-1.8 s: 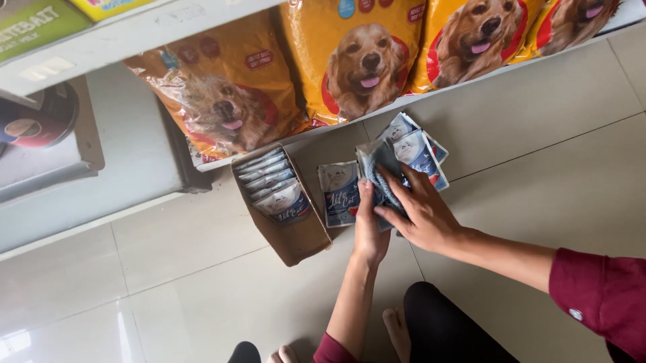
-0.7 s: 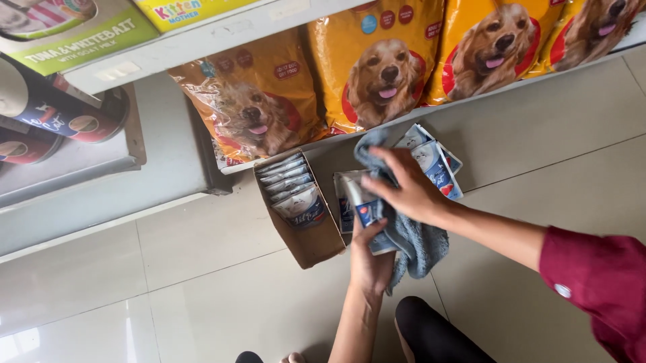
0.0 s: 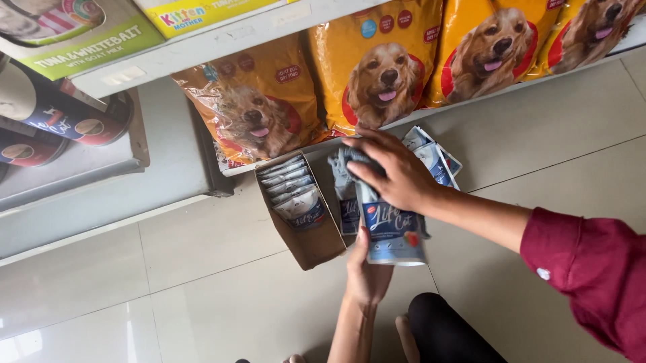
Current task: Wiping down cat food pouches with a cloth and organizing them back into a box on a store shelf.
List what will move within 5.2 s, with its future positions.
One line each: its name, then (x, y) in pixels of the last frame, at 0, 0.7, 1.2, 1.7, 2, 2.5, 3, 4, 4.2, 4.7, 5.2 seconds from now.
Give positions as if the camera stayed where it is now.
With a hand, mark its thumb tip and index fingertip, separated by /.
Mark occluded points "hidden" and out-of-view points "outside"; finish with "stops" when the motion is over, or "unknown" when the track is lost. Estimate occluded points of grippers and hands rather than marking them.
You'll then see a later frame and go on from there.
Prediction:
blue-gray cleaning cloth: (353, 169) (332, 172) (392, 205) (344, 170) (332, 239) (353, 224) (358, 235) (397, 236) (399, 235) (404, 230) (415, 223)
blue and white cat food pouch: (390, 220) (365, 223) (366, 208) (387, 249) (351, 219) (373, 255) (328, 211) (295, 217) (295, 215) (304, 213) (301, 215)
left hand: (350, 228)/(382, 203) (372, 236)/(360, 195) (375, 214)/(343, 176) (346, 223)/(376, 205) (304, 225)/(329, 194) (329, 220)/(326, 189) (309, 223)/(307, 191) (297, 210)/(288, 207) (292, 208)/(282, 205) (306, 207)/(303, 201) (314, 203)/(309, 187)
right hand: (348, 175)/(340, 145) (337, 185)/(335, 145) (391, 180)/(370, 183) (347, 174)/(344, 152) (340, 272)/(338, 239) (358, 212)/(353, 200) (356, 280)/(343, 206) (377, 223)/(379, 213) (380, 222)/(381, 210) (388, 212)/(390, 206) (402, 206)/(404, 202)

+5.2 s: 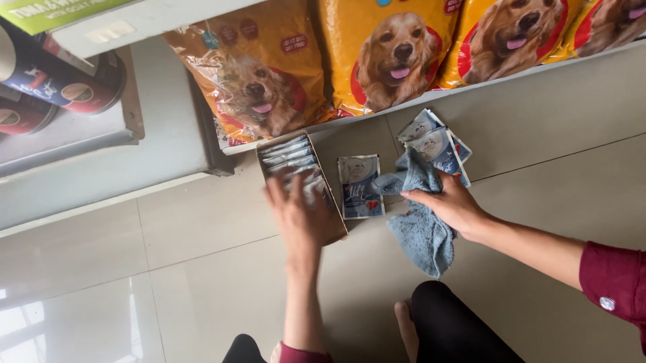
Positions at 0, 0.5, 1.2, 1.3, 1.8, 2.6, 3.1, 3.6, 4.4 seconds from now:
blue-gray cleaning cloth: (419, 214) (437, 207) (374, 235) (388, 220) (359, 187) (345, 180) (346, 224) (314, 214) (344, 228)
blue and white cat food pouch: (360, 187) (362, 183) (395, 188) (391, 184) (363, 203) (358, 201) (341, 180) (336, 175) (296, 174)
left hand: (314, 190)/(309, 173) (372, 199)/(367, 164) (357, 197)/(381, 185) (334, 190)/(384, 182) (326, 199)/(359, 177) (320, 202)/(346, 179) (319, 190)/(349, 168) (303, 195)/(323, 171) (294, 193)/(294, 168)
right hand: (406, 195)/(408, 191) (431, 183)/(431, 176) (381, 257)/(362, 206) (373, 281)/(342, 252) (343, 230)/(338, 191) (346, 245)/(322, 209) (340, 282)/(317, 253) (322, 296)/(294, 256) (326, 257)/(317, 186)

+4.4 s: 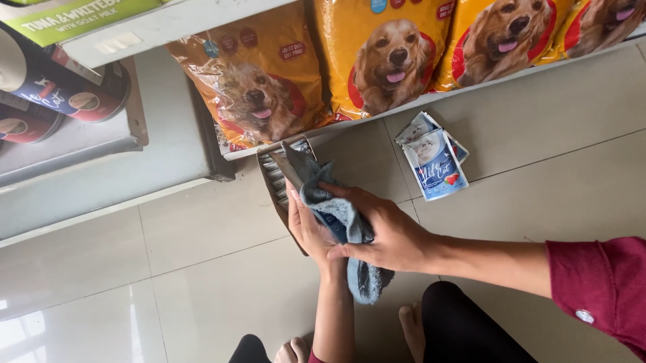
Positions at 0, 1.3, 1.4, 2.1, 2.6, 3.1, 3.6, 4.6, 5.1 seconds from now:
blue-gray cleaning cloth: (348, 227) (313, 235) (309, 209) (359, 196) (357, 242) (366, 189) (401, 172) (444, 186) (417, 193)
blue and white cat food pouch: (301, 176) (346, 180) (348, 169) (344, 221) (321, 184) (296, 215) (299, 211) (318, 186) (316, 202)
blue and white cat food pouch: (435, 164) (435, 164) (435, 164) (435, 164) (435, 164) (435, 164) (435, 164) (423, 150) (382, 160)
left hand: (299, 195)/(298, 172) (304, 211)/(330, 177) (301, 213)/(327, 181) (299, 206)/(342, 177) (324, 193)/(295, 160) (305, 210)/(297, 199) (291, 208)/(284, 201) (337, 199)/(331, 185) (369, 192)/(353, 172)
right hand: (332, 256)/(322, 187) (333, 268)/(298, 241) (337, 248)/(295, 221) (341, 205)/(317, 152) (336, 229)/(325, 196) (348, 203)/(345, 177) (388, 168)/(390, 154) (428, 170)/(434, 158) (404, 180)/(403, 158)

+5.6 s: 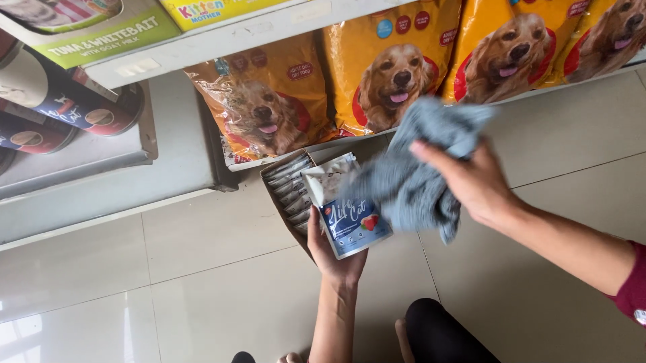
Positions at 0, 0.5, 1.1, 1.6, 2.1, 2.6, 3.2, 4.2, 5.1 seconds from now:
blue-gray cleaning cloth: (424, 171) (398, 170) (371, 189) (382, 183) (378, 209) (402, 255) (403, 232) (391, 216) (397, 243)
blue and white cat food pouch: (346, 207) (383, 226) (371, 235) (376, 232) (360, 229) (366, 187) (352, 208) (368, 191) (330, 227)
left hand: (313, 206)/(345, 185) (344, 217)/(379, 184) (345, 213)/(375, 194) (351, 212)/(386, 201) (348, 212)/(373, 193) (363, 201)/(340, 171) (321, 200)/(348, 181) (365, 205)/(354, 167) (324, 219)/(307, 193)
right hand: (410, 165)/(405, 148) (378, 190)/(369, 141) (361, 202)/(364, 153) (363, 161)/(359, 135) (364, 213)/(363, 175) (368, 223)/(361, 205) (379, 205)/(381, 195) (380, 186)/(363, 185) (364, 249)/(358, 214)

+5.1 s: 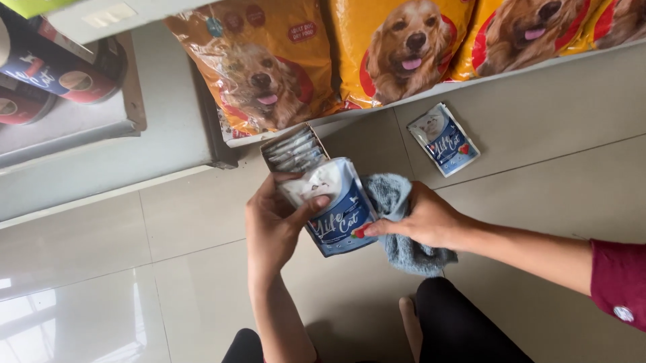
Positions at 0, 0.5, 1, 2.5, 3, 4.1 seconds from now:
blue-gray cleaning cloth: (402, 224) (436, 183) (485, 131) (417, 206) (393, 145) (407, 189)
blue and white cat food pouch: (331, 207) (325, 194) (335, 198) hidden (334, 210) (334, 210)
blue and white cat food pouch: (443, 139) (443, 139) (443, 139) (369, 181) (404, 210) (398, 202)
left hand: (325, 199)/(307, 171) (320, 192)/(309, 184) (327, 203)/(322, 187) (325, 175)/(350, 153) (349, 189)/(394, 167) (419, 219)/(399, 172)
right hand: (367, 230)/(360, 194) (419, 174)/(423, 165) (483, 120)/(494, 109) (397, 195)/(395, 164) (370, 164)/(368, 117) (379, 129)/(375, 135)

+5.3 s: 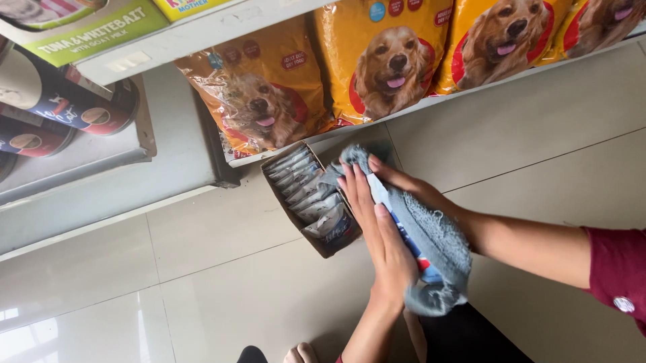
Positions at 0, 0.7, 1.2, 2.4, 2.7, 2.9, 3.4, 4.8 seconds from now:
blue-gray cleaning cloth: (429, 237) (398, 204) (419, 180) (398, 201) (398, 201) (398, 201) (398, 201) hidden
blue and white cat food pouch: (402, 227) (349, 207) (333, 225) (333, 233) (334, 230) (331, 232) (328, 231) outside
left hand: (374, 206)/(357, 167) (342, 203)/(327, 177) (326, 222)/(314, 212) (320, 234)/(323, 231) (327, 246)/(322, 240) (328, 228)/(309, 220) (291, 212)/(270, 215) outside
right hand: (379, 167)/(354, 183) (373, 210)/(373, 183) (408, 164)/(410, 164) (358, 257)/(343, 244) (362, 260)/(347, 247) (361, 233)/(364, 228) (346, 221)/(333, 209) unknown

